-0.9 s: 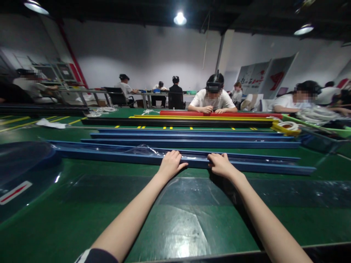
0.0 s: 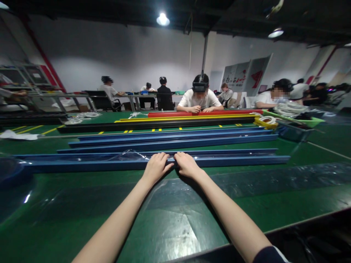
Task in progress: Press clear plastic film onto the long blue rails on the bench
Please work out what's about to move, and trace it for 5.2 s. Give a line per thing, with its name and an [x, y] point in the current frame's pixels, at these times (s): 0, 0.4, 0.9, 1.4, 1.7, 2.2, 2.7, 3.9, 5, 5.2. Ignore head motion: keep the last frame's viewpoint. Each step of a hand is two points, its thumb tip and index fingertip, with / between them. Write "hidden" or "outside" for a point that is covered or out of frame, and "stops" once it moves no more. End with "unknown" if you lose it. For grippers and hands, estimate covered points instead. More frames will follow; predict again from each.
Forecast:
long blue channel rail lined with clear film: [163, 161] [169, 161] [176, 161] [178, 161] stops
right hand: [180, 167]/[176, 162] [194, 165]/[189, 162] [199, 165]/[192, 162] [199, 165]/[193, 162] [206, 164]/[199, 161] [207, 164]/[202, 161] [207, 164]/[201, 161] [189, 163]/[186, 161] [188, 163]/[190, 163] [188, 163]/[189, 163]

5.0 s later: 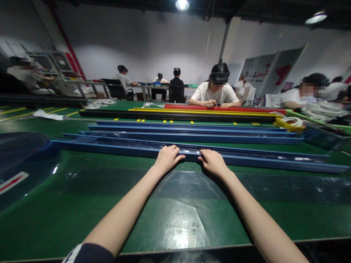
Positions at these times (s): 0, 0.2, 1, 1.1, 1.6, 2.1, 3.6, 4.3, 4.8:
right hand: [200, 157]/[201, 157] [200, 157]/[200, 157] [200, 157]/[200, 157] [200, 157]/[200, 157] [200, 157]/[201, 157] [200, 157]/[201, 157] [200, 157]/[197, 152] [196, 158]/[192, 154] [197, 157]/[194, 154]

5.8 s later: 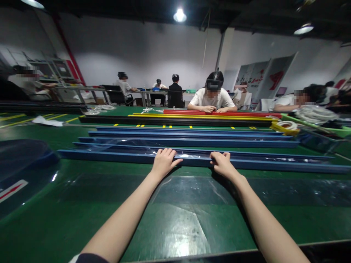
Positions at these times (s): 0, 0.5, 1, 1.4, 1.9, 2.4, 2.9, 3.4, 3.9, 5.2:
left hand: [182, 160]/[175, 156] [182, 160]/[176, 158] [183, 160]/[176, 158] [183, 160]/[177, 158] [186, 163]/[182, 159] [187, 163]/[180, 162] [187, 163]/[180, 162] [187, 163]/[180, 163] [187, 163]/[179, 163] [187, 163]/[183, 161]
right hand: [213, 162]/[210, 161] [206, 163]/[208, 161] [196, 161]/[192, 159] [198, 162]/[193, 160] [202, 162]/[205, 162] stops

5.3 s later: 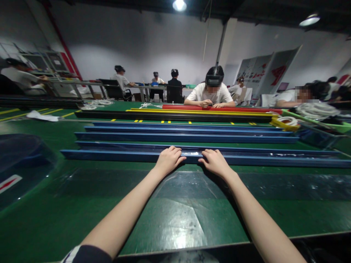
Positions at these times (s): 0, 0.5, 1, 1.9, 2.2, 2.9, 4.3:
long blue channel rail lined with clear film: [203, 156] [203, 156] [203, 156] [203, 156] [203, 156] [205, 156] [226, 156]

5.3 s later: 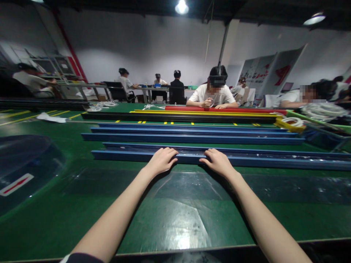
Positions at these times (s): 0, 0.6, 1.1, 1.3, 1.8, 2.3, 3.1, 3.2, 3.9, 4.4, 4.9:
left hand: [177, 159]/[179, 156] [177, 159]/[177, 157] [177, 159]/[176, 157] [177, 160]/[176, 158] [177, 159]/[177, 156] [177, 159]/[178, 155] [176, 160]/[175, 157] [175, 160]/[174, 157] [160, 159]/[157, 156] [162, 160]/[158, 157] [160, 162]/[159, 160]
right hand: [201, 159]/[205, 159] [201, 159]/[207, 161] [201, 159]/[207, 160] [201, 159]/[206, 160] [198, 160]/[200, 157] [196, 161]/[197, 156] [190, 162]/[191, 159] [189, 162]/[190, 159] [180, 160]/[178, 159] [182, 161]/[181, 160] [192, 163]/[192, 163]

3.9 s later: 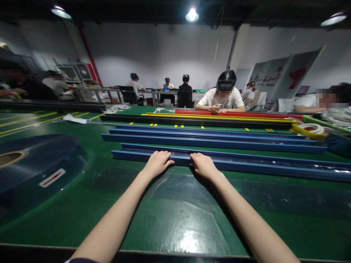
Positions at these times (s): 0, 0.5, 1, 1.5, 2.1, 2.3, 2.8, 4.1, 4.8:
long blue channel rail lined with clear film: [241, 164] [242, 165] [252, 167] [252, 166] [254, 166] [255, 167] [264, 171] [266, 172] [267, 172]
left hand: [174, 162]/[171, 159] [176, 163]/[172, 160] [174, 164]/[173, 162] [170, 163]/[166, 165] [170, 163]/[168, 162] [170, 163]/[169, 162] [179, 166]/[174, 167] [174, 158]/[171, 161] [149, 147]/[151, 150]
right hand: [193, 164]/[192, 162] [196, 164]/[194, 163] [206, 167]/[205, 167] [205, 167]/[205, 164] [206, 167]/[204, 163] [207, 168]/[205, 164] [217, 171]/[216, 168] [193, 170]/[194, 170] [207, 172]/[206, 171]

